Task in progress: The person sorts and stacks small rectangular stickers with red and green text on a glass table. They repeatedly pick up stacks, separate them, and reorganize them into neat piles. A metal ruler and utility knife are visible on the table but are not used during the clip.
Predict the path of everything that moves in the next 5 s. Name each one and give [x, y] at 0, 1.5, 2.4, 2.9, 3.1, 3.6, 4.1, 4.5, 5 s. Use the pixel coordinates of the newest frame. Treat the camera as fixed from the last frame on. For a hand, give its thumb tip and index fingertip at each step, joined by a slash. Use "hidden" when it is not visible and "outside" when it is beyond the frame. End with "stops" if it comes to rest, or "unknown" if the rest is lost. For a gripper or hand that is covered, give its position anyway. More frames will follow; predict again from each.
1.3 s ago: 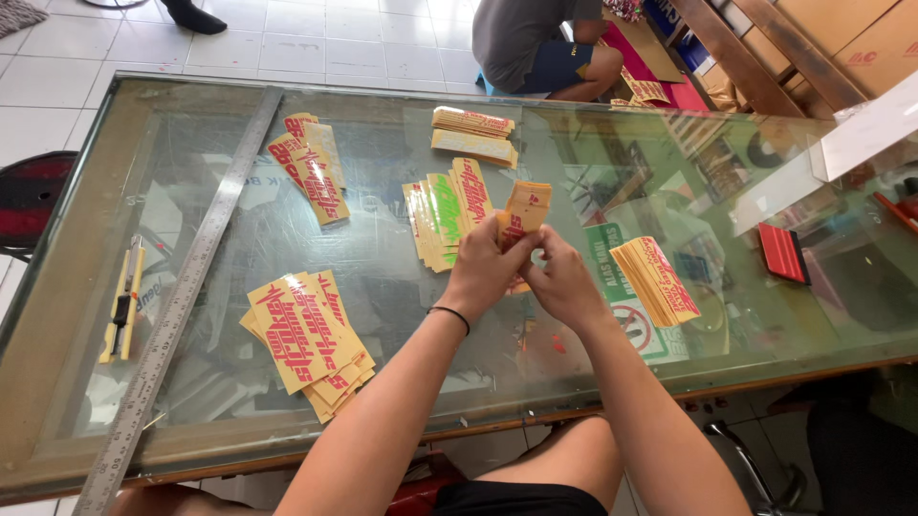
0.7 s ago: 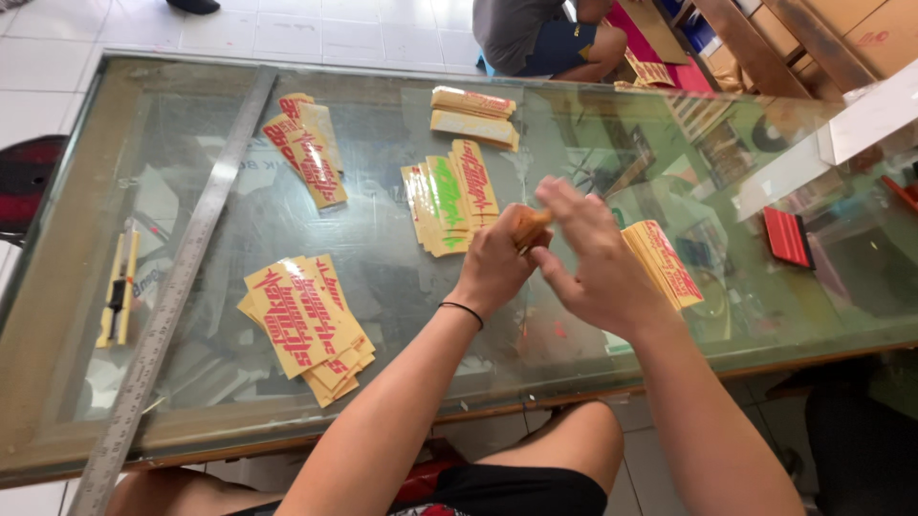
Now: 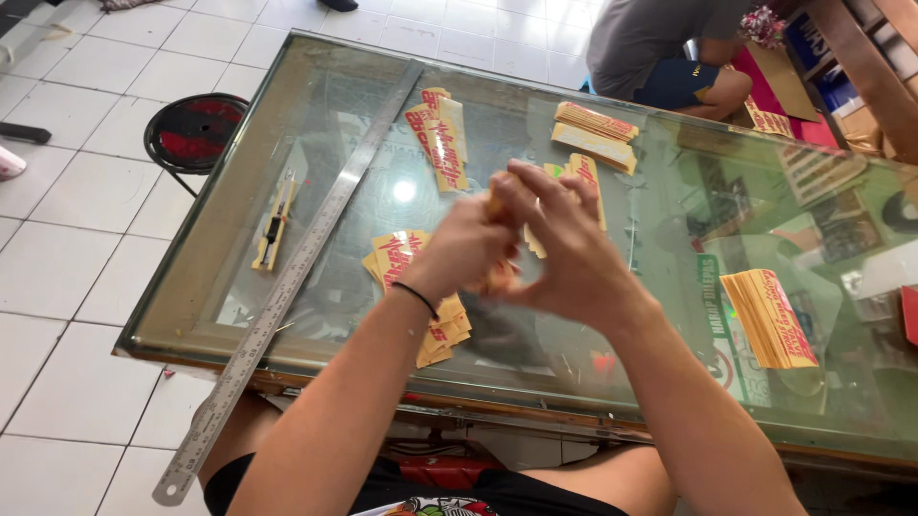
stack of yellow stickers with red text: [499, 236] [465, 230] [420, 232] [369, 232] [348, 232] [350, 236] [366, 242] [341, 235] [353, 239]
single yellow sticker with red text: hidden hidden [451, 219] [446, 218] [439, 241] [429, 267] hidden hidden hidden
single yellow sticker with red text: hidden hidden hidden hidden hidden hidden [385, 233] [435, 238] [425, 269]
left hand: [507, 237]/[515, 235] [441, 213]/[450, 223] [457, 241]/[453, 246] [397, 227]/[396, 227] [369, 224]/[363, 229] [374, 228]/[369, 238] [397, 245]/[387, 258] [364, 230]/[360, 238] [384, 239]/[377, 249]
right hand: [488, 284]/[500, 182] [501, 221]/[498, 201] [445, 218]/[446, 219] [443, 211]/[446, 233] [441, 232]/[455, 256] [430, 251]/[446, 265] [394, 255]/[407, 251] [441, 240]/[447, 265] [433, 252]/[457, 269]

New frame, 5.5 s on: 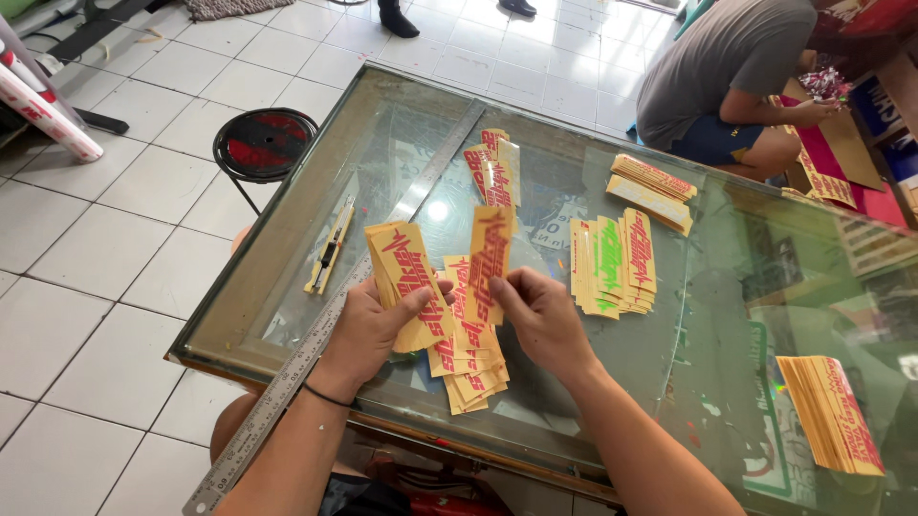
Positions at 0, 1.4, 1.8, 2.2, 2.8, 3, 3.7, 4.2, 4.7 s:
stack of yellow stickers with red text: [406, 282] [429, 284] [404, 272] [407, 270] [386, 263] [395, 266] [392, 268] [424, 287] [399, 273]
single yellow sticker with red text: hidden [446, 277] [484, 270] [463, 306] hidden hidden hidden hidden hidden
left hand: [441, 289]/[438, 286] [451, 302]/[441, 297] [423, 277]/[423, 277] [430, 280]/[422, 280] [412, 267]/[405, 268] [421, 272]/[412, 273] [415, 269]/[411, 268] [447, 301]/[432, 296] [425, 276]/[419, 279]
right hand: [490, 281]/[491, 306] [453, 301]/[469, 294] [486, 287]/[496, 312] [465, 307]/[495, 323] [473, 290]/[486, 317] [463, 301]/[491, 327] [476, 274]/[480, 304] [442, 293]/[458, 299] [460, 297]/[489, 313]

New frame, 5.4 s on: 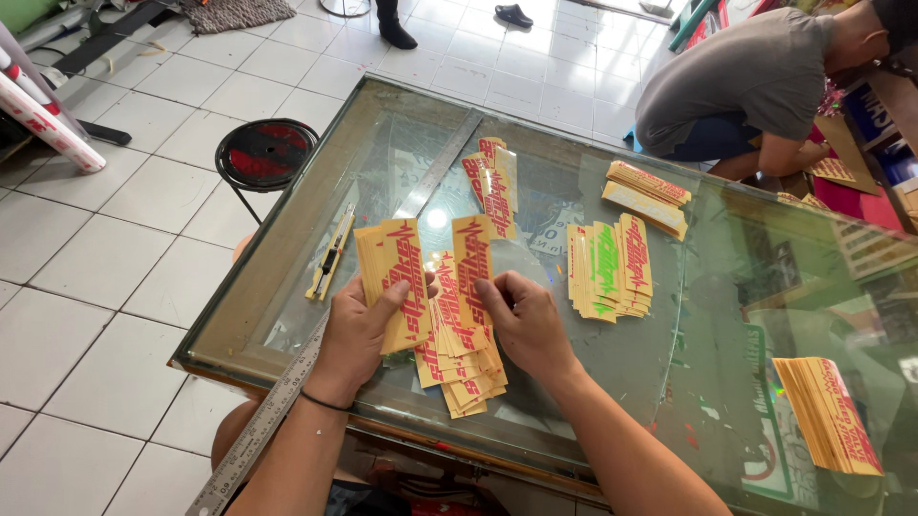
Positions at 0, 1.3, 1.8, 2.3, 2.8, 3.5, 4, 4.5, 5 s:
stack of yellow stickers with red text: [393, 282] [397, 282] [421, 292] [388, 277] [415, 291] [396, 282] [413, 296] [401, 284] [408, 296]
left hand: [410, 279]/[416, 273] [425, 280]/[415, 278] [435, 293]/[429, 299] [404, 274]/[401, 270] [439, 295]/[426, 293] [412, 278]/[407, 276] [426, 298]/[427, 293] [420, 284]/[414, 277] [421, 296]/[428, 281]
right hand: [474, 284]/[486, 311] [470, 298]/[476, 316] [443, 298]/[458, 310] [476, 282]/[482, 308] [445, 295]/[456, 297] [457, 302]/[474, 316] [461, 288]/[470, 304] [457, 306]/[476, 316] [466, 286]/[474, 306]

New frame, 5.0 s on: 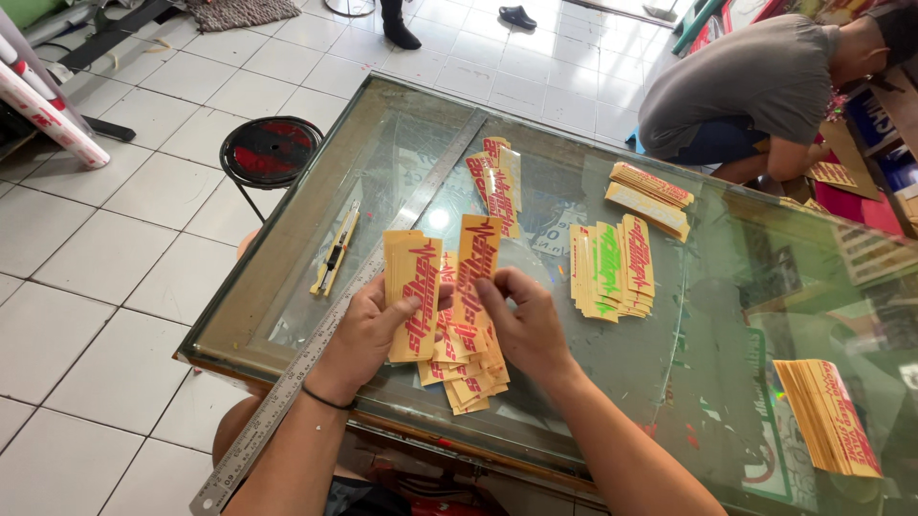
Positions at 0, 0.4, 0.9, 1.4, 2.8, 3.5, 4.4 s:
stack of yellow stickers with red text: [412, 292] [399, 282] [413, 295] [399, 282] [393, 280] [403, 288] [400, 292]
left hand: [425, 292]/[431, 278] [411, 282]/[407, 266] [426, 300]/[429, 274] [419, 282]/[404, 260] [407, 279]/[402, 262] [413, 288]/[415, 271] [424, 282]/[419, 278]
right hand: [469, 283]/[477, 303] [461, 303]/[476, 324] [451, 288]/[462, 308] [460, 304]/[490, 325] [470, 285]/[487, 310] [479, 273]/[484, 295] [475, 283]/[484, 308]

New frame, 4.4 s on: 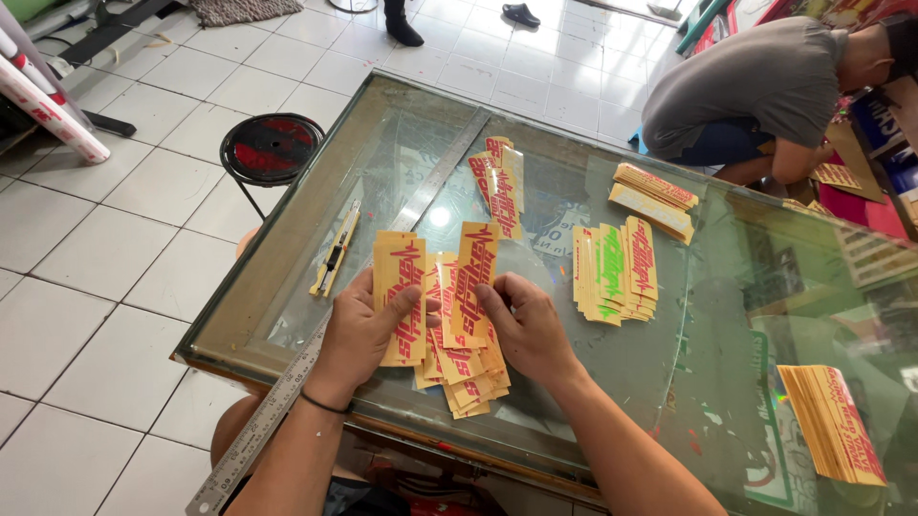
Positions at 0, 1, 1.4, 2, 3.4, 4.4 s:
stack of yellow stickers with red text: [400, 295] [400, 298] [418, 301] [332, 264] [284, 274] [284, 274]
pile of yellow stickers with red text: [462, 353] [462, 353] [462, 353] [462, 353] [448, 341] [430, 332]
left hand: [425, 286]/[420, 281] [426, 294]/[415, 288] [432, 307]/[439, 300] [336, 271]/[337, 258] [441, 342]/[411, 303] [428, 356]/[404, 316]
right hand: [477, 287]/[485, 312] [447, 305]/[471, 311] [446, 299]/[461, 306] [471, 307]/[487, 311] [448, 324]/[487, 327] [430, 318]/[456, 332]

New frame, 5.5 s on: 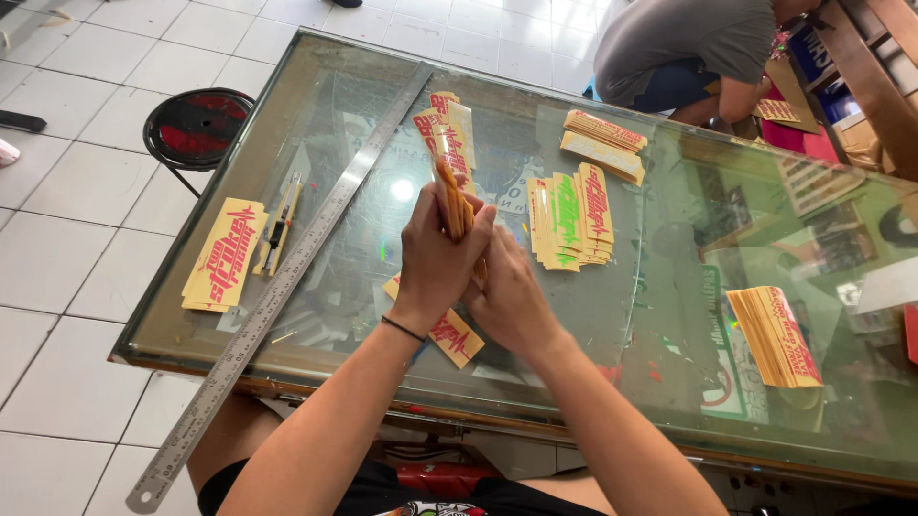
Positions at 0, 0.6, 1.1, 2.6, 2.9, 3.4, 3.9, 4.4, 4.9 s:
pile of yellow stickers with red text: [456, 208] [487, 212] [468, 220] [469, 234] [465, 197] [483, 208] [485, 208] [486, 206] [458, 218]
left hand: [493, 209]/[458, 179] [521, 236]/[486, 183] [474, 182]/[450, 187] [460, 248]/[468, 219] [505, 217]/[437, 169] [504, 226]/[486, 188] [505, 227]/[489, 183] [512, 223]/[490, 180] [445, 185]/[434, 180]
right hand: [462, 267]/[460, 231] [475, 260]/[484, 175] [477, 279]/[491, 204] [488, 252]/[485, 219] [479, 223]/[484, 202] [477, 253]/[473, 180] [472, 256]/[486, 184] [472, 261]/[491, 193] [464, 270]/[477, 203]

